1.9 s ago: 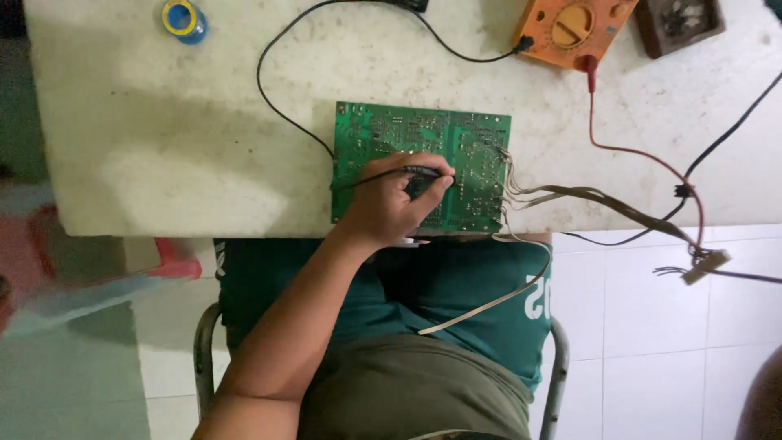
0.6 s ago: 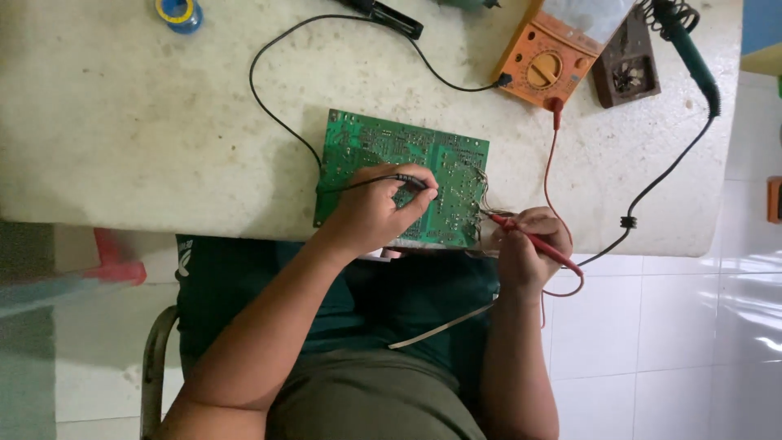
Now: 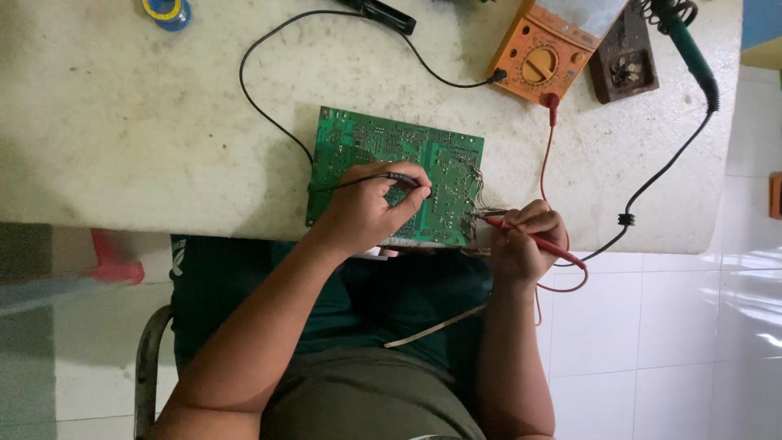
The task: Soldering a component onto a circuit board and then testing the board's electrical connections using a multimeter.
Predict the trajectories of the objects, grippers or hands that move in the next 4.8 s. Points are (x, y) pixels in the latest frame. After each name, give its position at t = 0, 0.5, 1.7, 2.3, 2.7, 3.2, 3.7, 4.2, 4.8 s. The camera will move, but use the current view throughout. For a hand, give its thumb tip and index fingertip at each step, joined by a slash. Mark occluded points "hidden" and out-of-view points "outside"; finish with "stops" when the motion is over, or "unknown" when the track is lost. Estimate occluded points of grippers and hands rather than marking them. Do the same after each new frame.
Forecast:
red multimeter probe: (534, 240) (512, 268) (511, 265) (510, 265) (511, 265) (511, 264) (512, 264) (512, 264) (526, 260)
right hand: (508, 230)/(523, 235) (489, 241)/(496, 255) (487, 242)/(493, 252) (489, 243)/(496, 253) (487, 245)/(495, 252) (490, 241)/(497, 251) (490, 240)/(496, 252) (488, 245)/(494, 252) (498, 233)/(511, 248)

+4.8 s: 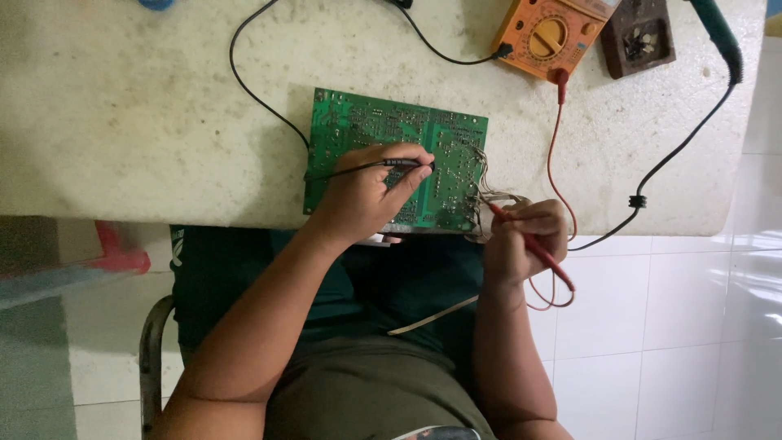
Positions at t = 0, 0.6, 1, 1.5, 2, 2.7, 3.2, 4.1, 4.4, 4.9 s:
red multimeter probe: (532, 244) (533, 215) stops
right hand: (503, 217)/(516, 232) (506, 200)/(524, 210) stops

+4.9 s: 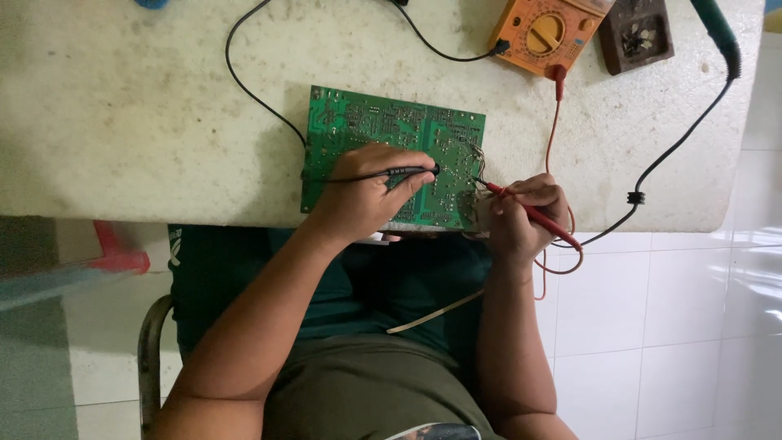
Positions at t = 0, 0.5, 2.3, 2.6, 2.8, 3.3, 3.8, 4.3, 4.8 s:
black multimeter probe: (409, 171) (410, 170) hidden hidden (415, 281) (400, 229) (398, 238) stops
right hand: (504, 195)/(521, 204) (502, 195)/(519, 203) (513, 193)/(530, 200) (509, 199)/(527, 205) (511, 204)/(528, 206) (491, 203)/(509, 210) (486, 200)/(505, 208) stops

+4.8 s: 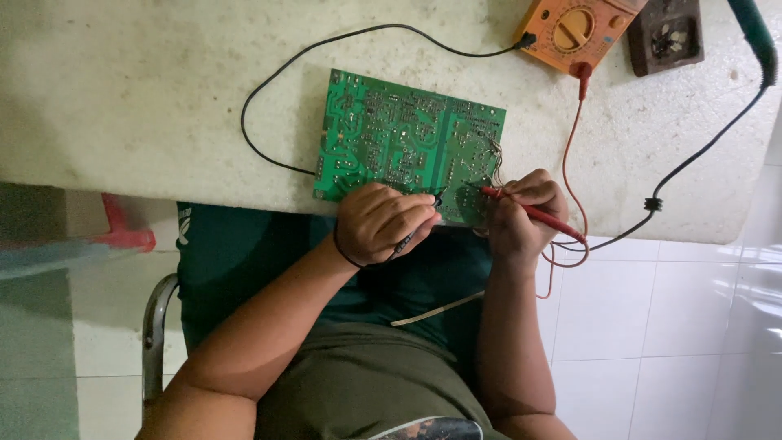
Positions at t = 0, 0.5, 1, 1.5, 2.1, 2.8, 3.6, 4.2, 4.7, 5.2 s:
red multimeter probe: (533, 211) (533, 212) (532, 211) (532, 211) (531, 211) (583, 143) (567, 155) (570, 156) (569, 156) (567, 167)
right hand: (501, 198)/(520, 206) (501, 198)/(518, 205) (501, 198)/(518, 205) (501, 197)/(517, 205) (499, 199)/(516, 205) (551, 128)/(573, 136) (534, 146)/(558, 151) (538, 143)/(562, 153) (538, 143)/(559, 152) (539, 155)/(557, 159)

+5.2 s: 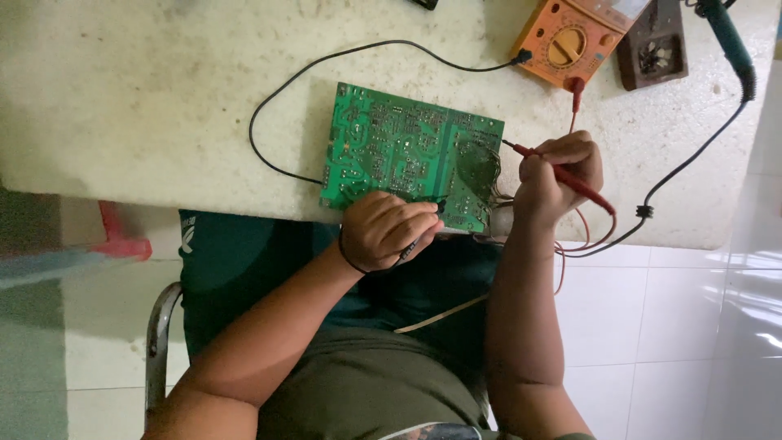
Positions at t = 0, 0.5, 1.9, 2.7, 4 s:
black multimeter probe: (418, 236) (420, 233) (322, 158) stops
red multimeter probe: (562, 176) (532, 225) (490, 214) stops
left hand: (438, 226)/(435, 217) (439, 225)/(440, 216) (348, 150)/(339, 154) stops
right hand: (535, 164)/(552, 168) (513, 207)/(526, 213) (458, 200)/(473, 208) stops

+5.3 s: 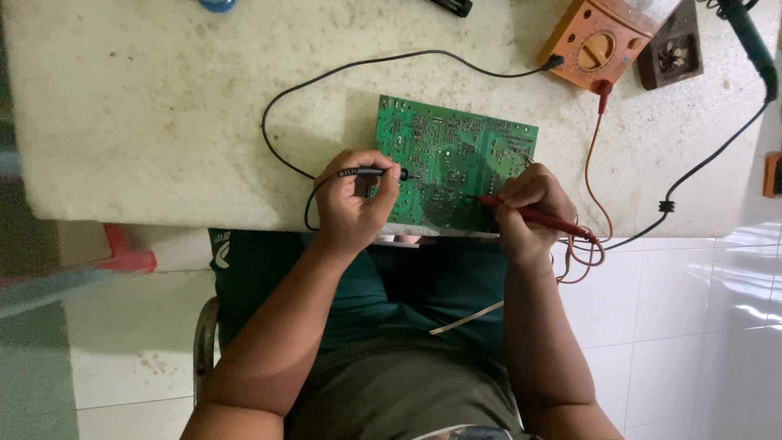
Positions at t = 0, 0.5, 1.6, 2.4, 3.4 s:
black multimeter probe: (375, 172) (375, 172) (377, 172) (374, 170) (295, 76)
left hand: (399, 164)/(391, 168) (399, 165)/(390, 167) (400, 165)/(392, 167) (398, 166)/(390, 168) (305, 69)/(314, 71)
right hand: (495, 206)/(514, 209) (496, 207)/(515, 210) (492, 190)/(504, 195) stops

